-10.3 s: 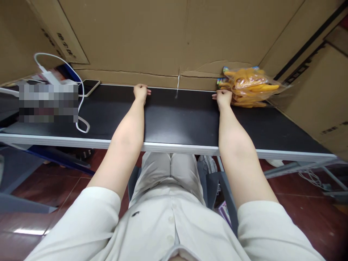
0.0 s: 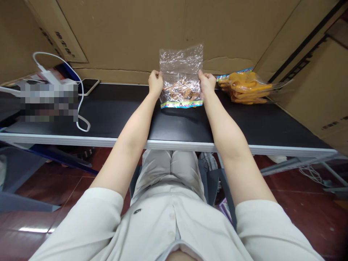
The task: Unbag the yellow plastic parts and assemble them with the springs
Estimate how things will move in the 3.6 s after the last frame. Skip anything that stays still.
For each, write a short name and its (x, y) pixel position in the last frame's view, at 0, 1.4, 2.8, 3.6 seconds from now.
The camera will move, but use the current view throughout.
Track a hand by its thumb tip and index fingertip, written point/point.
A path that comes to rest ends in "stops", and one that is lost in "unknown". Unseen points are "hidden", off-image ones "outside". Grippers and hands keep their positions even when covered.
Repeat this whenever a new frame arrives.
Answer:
clear plastic bag with colorful header: (181, 77) (203, 60) hidden (90, 82)
left hand: (160, 72)/(159, 77) (192, 95)/(197, 79) unknown
right hand: (197, 62)/(200, 77) (222, 63)/(202, 67) (182, 89)/(186, 81) (183, 90)/(187, 80)

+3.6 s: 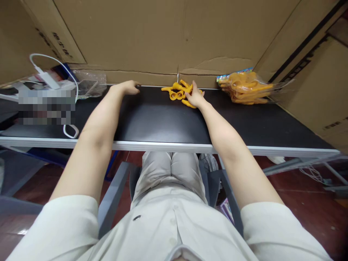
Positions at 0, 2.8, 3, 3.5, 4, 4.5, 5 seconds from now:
clear plastic bag with colorful header: (246, 83) (246, 83) (246, 83) (247, 83) (236, 78) (217, 70) (199, 74)
bunch of yellow plastic parts: (246, 84) (246, 84) (246, 84) (247, 84) (234, 79) (210, 71) (194, 75)
left hand: (136, 92)/(141, 86) (162, 95)/(161, 89) (161, 96)/(163, 88) (162, 96)/(162, 89) (160, 94)/(161, 88) (163, 95)/(162, 85) (175, 88)/(174, 68)
right hand: (183, 90)/(187, 81) (192, 99)/(187, 90) (208, 82)/(204, 80) (240, 83)/(223, 82) unknown

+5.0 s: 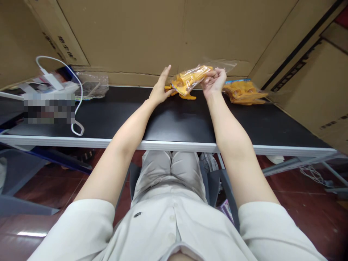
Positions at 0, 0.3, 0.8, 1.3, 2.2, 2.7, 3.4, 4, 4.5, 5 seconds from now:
clear plastic bag with colorful header: (198, 75) (194, 79) (183, 81) (180, 81) (178, 75) (182, 68) (192, 56) (207, 50) (222, 43) (240, 35)
bunch of yellow plastic parts: (193, 77) (192, 79) (183, 82) (180, 83) (178, 78) (183, 76) (185, 79) (189, 82) (192, 85) (189, 89)
left hand: (175, 90)/(174, 70) (172, 89)/(180, 79) (166, 89)/(173, 86) (168, 85)/(171, 82) (171, 74)/(169, 73) (175, 84)/(176, 63) (175, 78)/(174, 63) (185, 97)/(185, 99) (187, 102)/(193, 101) (184, 103)/(192, 101)
right hand: (218, 54)/(204, 72) (215, 63)/(207, 79) (174, 93)/(180, 77) (181, 81)/(183, 77) (182, 73)/(181, 72) (178, 64)/(183, 51) (184, 60)/(188, 42) unknown

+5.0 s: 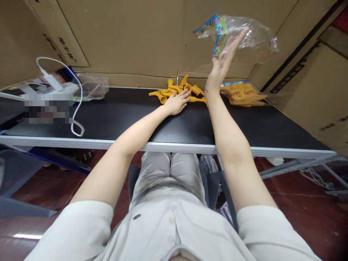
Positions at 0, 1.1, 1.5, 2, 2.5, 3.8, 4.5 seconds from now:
clear plastic bag with colorful header: (239, 38) (178, 84) (183, 85) (177, 86) (175, 89) (178, 93) (175, 95)
left hand: (184, 105)/(192, 102) (165, 81)/(163, 77) (166, 82)/(166, 86) (163, 74)/(158, 83) (161, 77)/(158, 83) (165, 70)/(160, 82) (162, 71)/(158, 83)
right hand: (210, 61)/(245, 17) (184, 84)/(187, 84) (192, 71)/(197, 81) (194, 80)/(194, 84) (188, 85)/(194, 86) (188, 77)/(193, 84) (187, 87)/(194, 84)

